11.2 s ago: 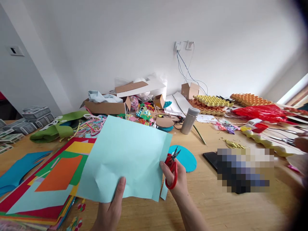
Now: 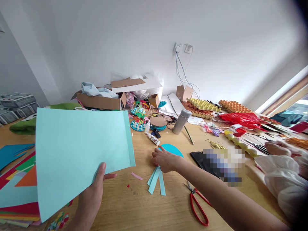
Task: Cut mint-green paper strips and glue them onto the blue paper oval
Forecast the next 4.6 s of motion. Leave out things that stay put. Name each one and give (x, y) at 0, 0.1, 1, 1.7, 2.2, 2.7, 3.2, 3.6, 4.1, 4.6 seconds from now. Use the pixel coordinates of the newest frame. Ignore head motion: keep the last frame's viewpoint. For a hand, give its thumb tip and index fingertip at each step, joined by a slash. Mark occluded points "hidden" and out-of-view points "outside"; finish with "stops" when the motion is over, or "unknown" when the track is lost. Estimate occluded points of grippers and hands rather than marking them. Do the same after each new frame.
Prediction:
mint-green paper sheet: (82, 153) (82, 153) (83, 152) (103, 147) (133, 173) (134, 178) (139, 178) stops
mint-green paper strips: (157, 176) (157, 176) (158, 178) (173, 164) stops
left hand: (107, 160)/(97, 154) (107, 160)/(97, 153) (107, 161)/(95, 151) (112, 163)/(105, 157) (120, 178)/(120, 177) unknown
right hand: (162, 167)/(159, 167) (162, 167)/(158, 166) (169, 173)/(162, 171) (173, 159)/(171, 155) (161, 168)/(158, 165) (161, 194)/(162, 199) (155, 206)/(157, 212) (157, 200)/(162, 214) (158, 198)/(163, 208) (157, 198)/(163, 208)

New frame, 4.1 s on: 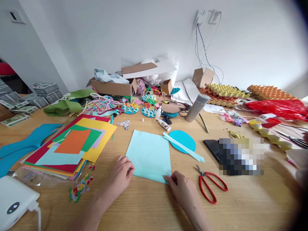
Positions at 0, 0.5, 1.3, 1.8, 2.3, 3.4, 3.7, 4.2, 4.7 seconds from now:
mint-green paper sheet: (149, 156) (148, 156) (147, 155) (147, 155) (147, 154) (144, 154) (144, 154) (157, 132) (138, 126)
left hand: (131, 168)/(133, 173) (154, 197)/(155, 181) (149, 196)/(153, 179) (149, 196)/(155, 179) (149, 195)/(155, 179) (147, 197)/(149, 181) (143, 186)/(145, 169) (131, 151)/(136, 150) (132, 137)/(130, 129)
right hand: (167, 175)/(171, 184) (166, 175)/(171, 184) (167, 175)/(171, 184) (169, 176)/(170, 179) (168, 178)/(171, 180) (167, 168)/(173, 162) (164, 164)/(162, 160) (187, 144)/(173, 131) (175, 136)/(173, 125)

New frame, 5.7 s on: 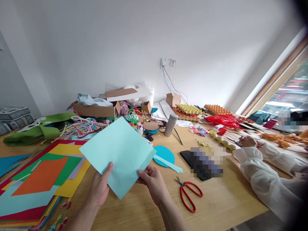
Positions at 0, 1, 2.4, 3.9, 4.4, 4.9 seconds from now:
mint-green paper sheet: (118, 155) (104, 147) (91, 147) (94, 149) (97, 148) (98, 148)
red-handled scissors: (188, 192) (159, 177) (127, 171) (127, 168) (127, 165) (128, 164)
left hand: (114, 161)/(112, 155) (107, 156)/(105, 149) (102, 157)/(95, 154) (106, 159)/(100, 155) (107, 159)/(103, 156) (108, 159)/(103, 155)
right hand: (138, 170)/(135, 168) (159, 179)/(155, 178) (118, 167)/(125, 178) (119, 166)/(126, 174) (120, 163)/(126, 172) (122, 162)/(126, 171)

